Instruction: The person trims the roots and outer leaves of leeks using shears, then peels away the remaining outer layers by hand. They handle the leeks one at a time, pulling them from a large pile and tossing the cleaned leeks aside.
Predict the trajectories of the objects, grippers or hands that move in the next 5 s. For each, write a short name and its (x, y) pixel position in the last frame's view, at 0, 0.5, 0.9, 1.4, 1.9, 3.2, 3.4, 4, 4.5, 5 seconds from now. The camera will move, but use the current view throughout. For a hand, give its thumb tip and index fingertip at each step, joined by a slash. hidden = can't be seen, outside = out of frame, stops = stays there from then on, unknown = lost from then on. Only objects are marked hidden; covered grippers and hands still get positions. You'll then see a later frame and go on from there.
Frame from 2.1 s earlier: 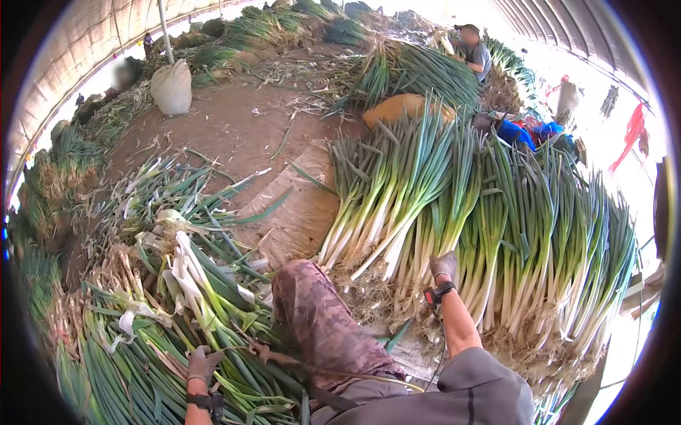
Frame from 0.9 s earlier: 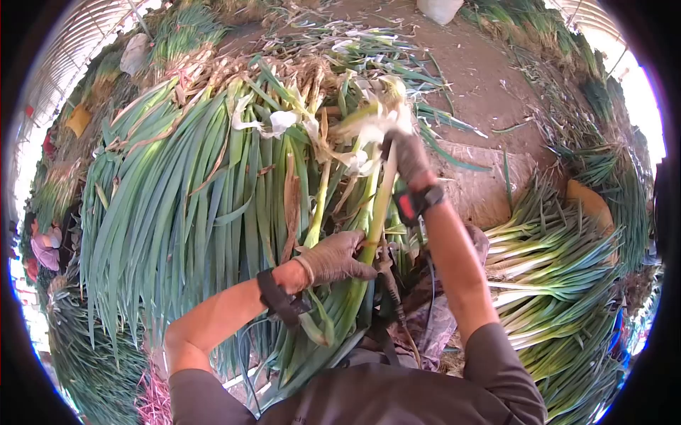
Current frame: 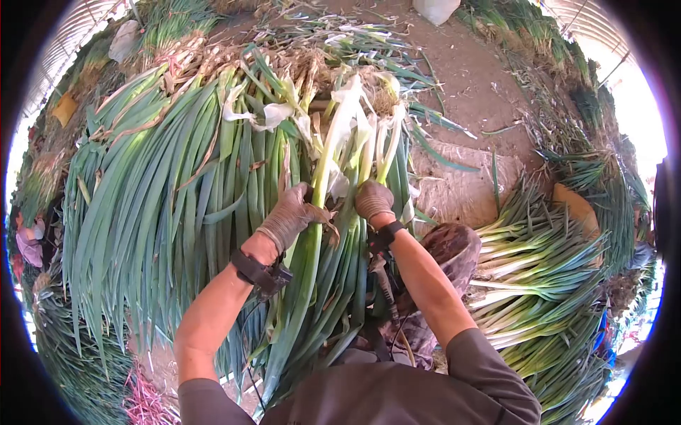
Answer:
bunch of long leeks: (338, 218) (330, 198) (340, 149) (392, 141) (424, 143) (498, 247) (488, 253) (469, 271) (530, 238) (516, 261)
clump of leek skins and leaves: hidden hidden hidden hidden hidden (322, 59) (362, 138) (341, 133) (388, 38) outside
left hand: (330, 214)/(323, 196) (302, 192)/(297, 175) (312, 153)/(307, 137) (382, 160)/(361, 143) (424, 176)/(395, 150) (306, 29)/(312, 22) (378, 125)/(375, 110) (335, 94)/(338, 84) (390, 36)/(402, 37) outside
right hand: (355, 191)/(365, 193) (357, 177)/(363, 180) (382, 84)/(385, 75) (389, 107)/(409, 98) (414, 109)/(426, 76) (489, 262)/(495, 209) (477, 274)/(485, 218) (468, 293)/(476, 245) (530, 249)/(548, 219) (515, 276)/(526, 243)

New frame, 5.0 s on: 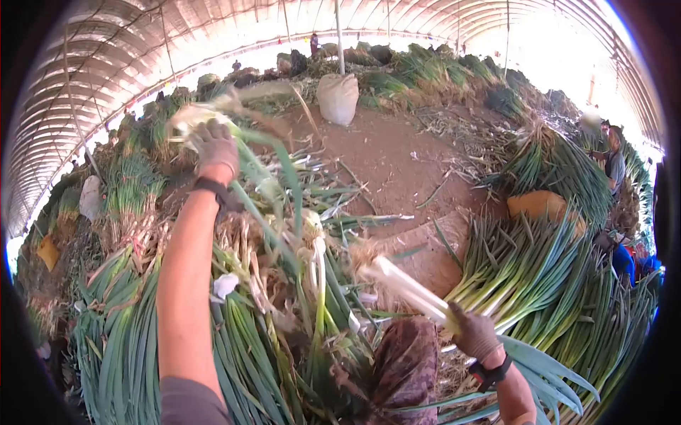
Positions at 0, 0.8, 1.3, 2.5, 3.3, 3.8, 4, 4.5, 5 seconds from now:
bunch of long leeks: (455, 322) (448, 363) (422, 277) (299, 315) (496, 209) (558, 324) (557, 316) hidden hidden
pair of leeks: (321, 303) (321, 303) (321, 303) (321, 303) (321, 303) (321, 303) (321, 303) (311, 335) (291, 327)
left hand: (235, 133)/(234, 126) (222, 265)/(214, 257) (289, 341)/(283, 316) (296, 365)/(306, 377) (504, 251)/(486, 219) (319, 339)/(316, 337) (310, 342)/(309, 332) (326, 341)/(311, 335) (319, 346)/(314, 341)
right hand: (457, 335)/(455, 303) (440, 367)/(421, 343) (406, 281)/(368, 269) (305, 379)/(306, 371) (484, 335)/(518, 302) (516, 360)/(529, 354) (511, 355)/(512, 353) (446, 307)/(446, 301) (306, 311)/(323, 310)

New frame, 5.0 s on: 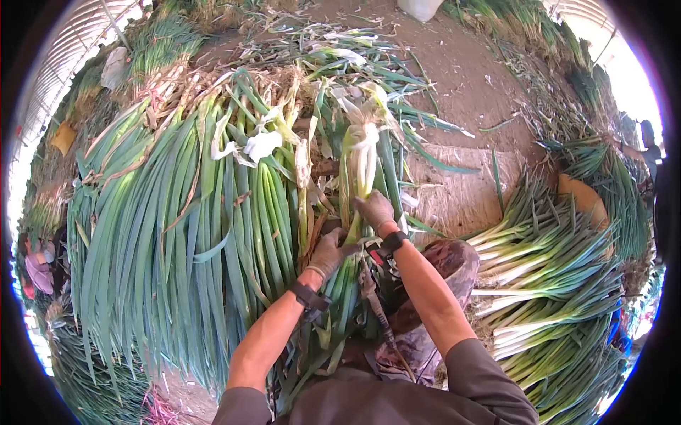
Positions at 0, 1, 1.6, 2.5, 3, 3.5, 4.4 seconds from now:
pair of leeks: (356, 223) (363, 215) (377, 222) (355, 187) (347, 123) (454, 180) (491, 148)
left hand: (360, 248)/(354, 239) (285, 48)/(284, 48) (355, 107)/(364, 99) (378, 136)/(372, 126) (390, 81)/(384, 73) (423, 236)/(422, 188) (400, 234)/(406, 185)
right hand: (352, 198)/(370, 201) (351, 226)/(349, 189) (364, 227)/(364, 187) (353, 225)/(377, 174) (470, 114)/(448, 31) (566, 105)/(560, 83) (607, 66)/(582, 21)

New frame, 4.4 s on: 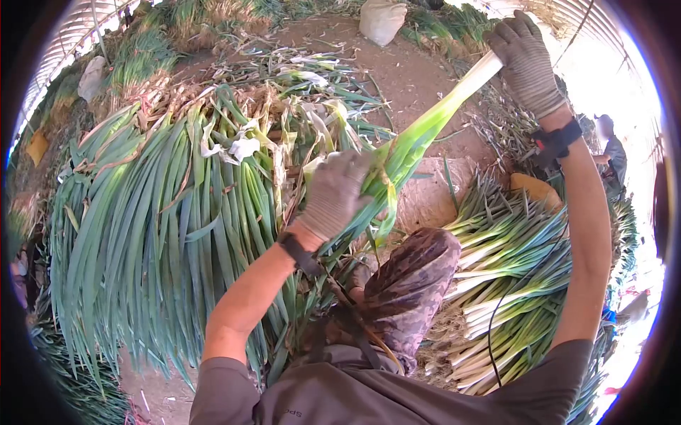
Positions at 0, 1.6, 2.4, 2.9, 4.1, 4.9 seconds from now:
pair of leeks: (428, 127) (427, 153) (434, 177) (508, 115) (526, 274) hidden
left hand: (367, 195)/(369, 152) (297, 239)/(298, 236) (366, 190)/(365, 189) (305, 224)/(298, 221) (316, 217)/(315, 215) (351, 171)/(345, 163)
right hand: (510, 57)/(488, 31) (507, 95)/(495, 76) (500, 122)/(491, 109) (626, 184)/(631, 180) (494, 275)/(499, 277) (380, 249)/(384, 241)

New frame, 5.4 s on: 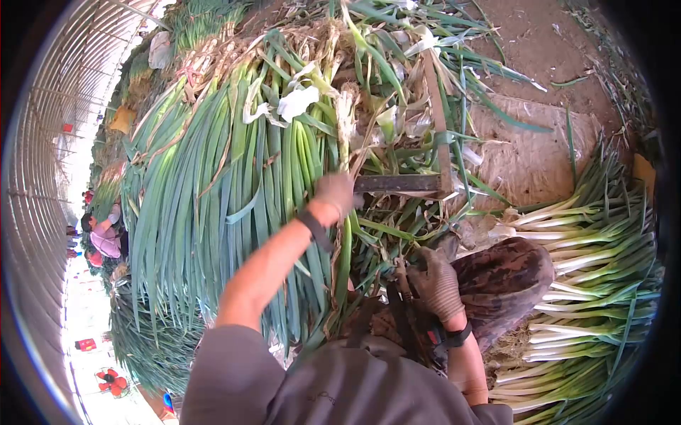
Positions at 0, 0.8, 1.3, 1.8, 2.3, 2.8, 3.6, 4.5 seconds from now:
single slender leek: (345, 197) (407, 213) (425, 212) (407, 209) (414, 211) (410, 210) (403, 212) (459, 174)
strip of white leek skin: hidden hidden (458, 144) (422, 144) (393, 135) (326, 38) hidden hidden
left hand: (361, 195)/(344, 178) (405, 236)/(404, 222) (406, 122)/(379, 89) (418, 173)/(410, 164) (390, 131)/(387, 122) (316, 35)/(308, 36) (388, 41)/(382, 38) (442, 228)/(446, 216)
right hand: (413, 269)/(422, 253) (412, 212)/(412, 212) (421, 210)/(417, 208) (403, 220)/(401, 204) (402, 221)/(404, 211) (403, 231)/(398, 220) (394, 230)/(389, 218) (441, 192)/(442, 174)

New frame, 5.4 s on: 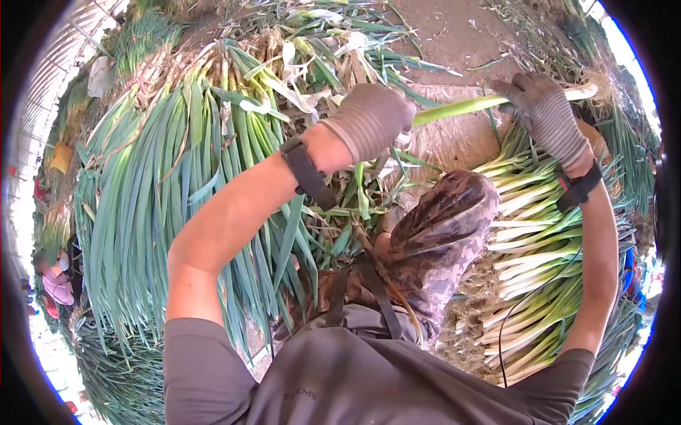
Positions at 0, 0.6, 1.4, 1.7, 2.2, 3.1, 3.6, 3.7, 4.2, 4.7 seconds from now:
single slender leek: (436, 113) (496, 85) hidden hidden hidden hidden hidden hidden hidden hidden
bunch of unpeeled leeks: hidden (266, 145) (266, 145) (266, 145) (242, 146) (280, 138) (276, 170) (275, 173) (282, 153) (271, 130)
left hand: (398, 126)/(396, 117) (341, 268)/(347, 268) (310, 189)/(311, 166) (287, 194)/(272, 157) (251, 200)/(222, 179) (261, 186)/(259, 164) (188, 204)/(170, 163) (224, 203)/(216, 156) (288, 181)/(278, 150) (288, 185)/(272, 148)
right hand: (514, 105)/(499, 83) (585, 129)/(580, 112) (471, 225)/(484, 209) (337, 240)/(354, 221) (258, 164)/(256, 175) (331, 147)/(327, 148) (272, 222)/(282, 221) (274, 233)/(292, 225) (301, 107)/(333, 70) (295, 123)/(290, 116)

